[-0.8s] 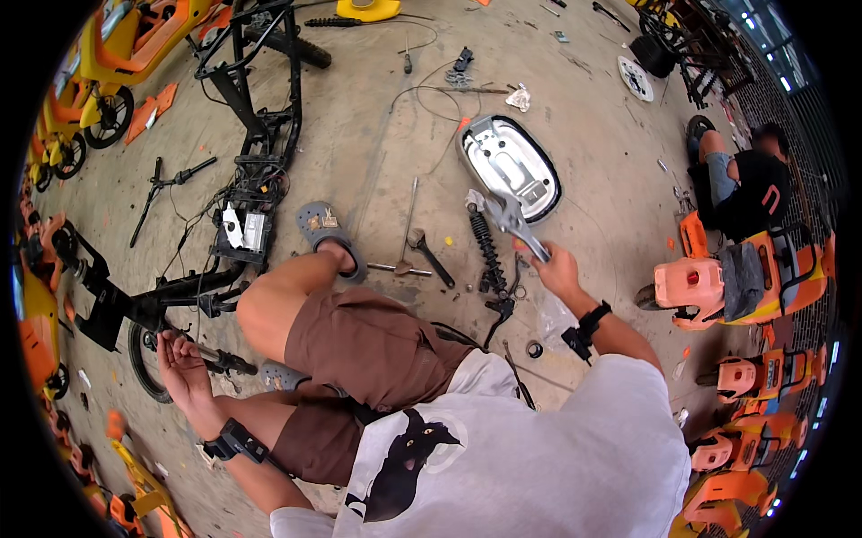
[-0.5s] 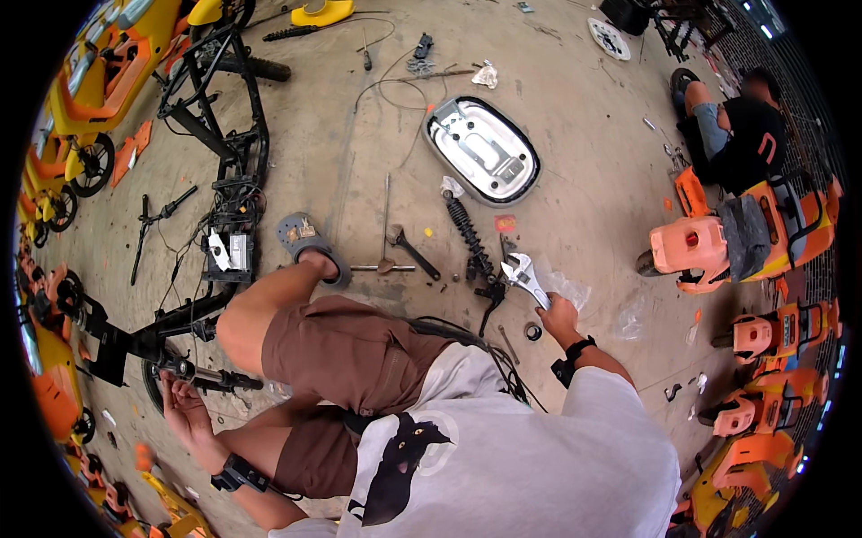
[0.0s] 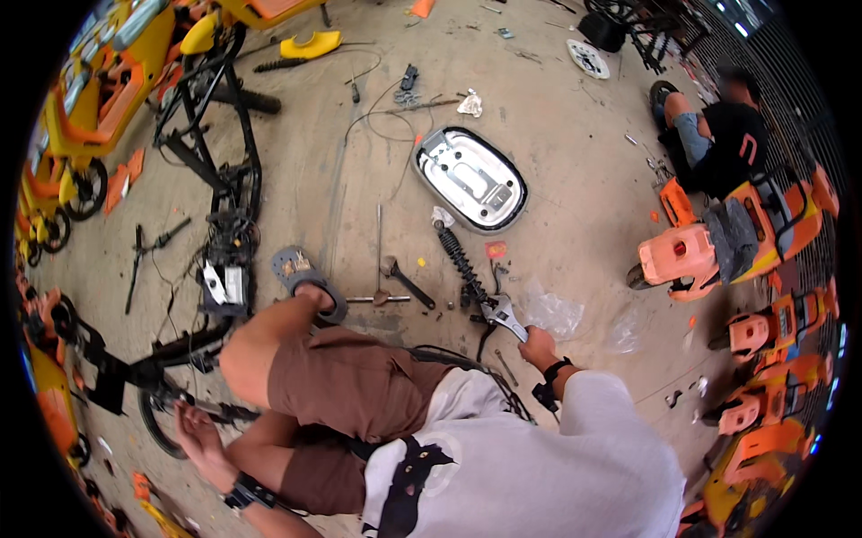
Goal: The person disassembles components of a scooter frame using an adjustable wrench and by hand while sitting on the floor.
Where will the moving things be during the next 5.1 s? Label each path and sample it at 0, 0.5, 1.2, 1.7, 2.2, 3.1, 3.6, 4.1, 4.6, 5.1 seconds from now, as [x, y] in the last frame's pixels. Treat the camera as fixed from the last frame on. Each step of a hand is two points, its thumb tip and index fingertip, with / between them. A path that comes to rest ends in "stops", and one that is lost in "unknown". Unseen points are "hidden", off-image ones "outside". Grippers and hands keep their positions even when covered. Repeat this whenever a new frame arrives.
silver adjustable wrench: [509, 320] [508, 317] [501, 302] [492, 302] [496, 299] [505, 296] stops
left hand: [177, 407]/[179, 400] [197, 406]/[200, 396] [198, 419]/[199, 411] [202, 420]/[204, 412] [201, 419]/[203, 411] [204, 417]/[206, 409] stops
right hand: [526, 342]/[527, 332] [525, 336]/[527, 329] [518, 303]/[526, 298] [493, 299]/[519, 301] [508, 288]/[527, 294] [515, 285]/[532, 286] [515, 280]/[528, 287] [514, 273]/[528, 282] [509, 273]/[522, 277] [513, 271]/[523, 276]

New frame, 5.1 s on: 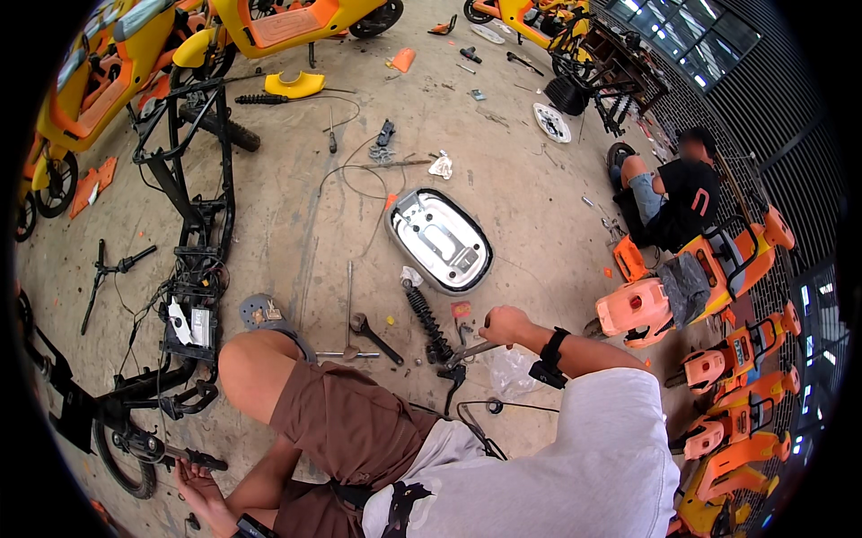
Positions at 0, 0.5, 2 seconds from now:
silver adjustable wrench: [477, 350] [477, 350] [457, 253]
left hand: [174, 462]/[177, 456] [174, 462]/[178, 455] [177, 437]/[179, 431]
right hand: [486, 331]/[493, 335] [484, 333]/[496, 336] [511, 298]/[503, 268]

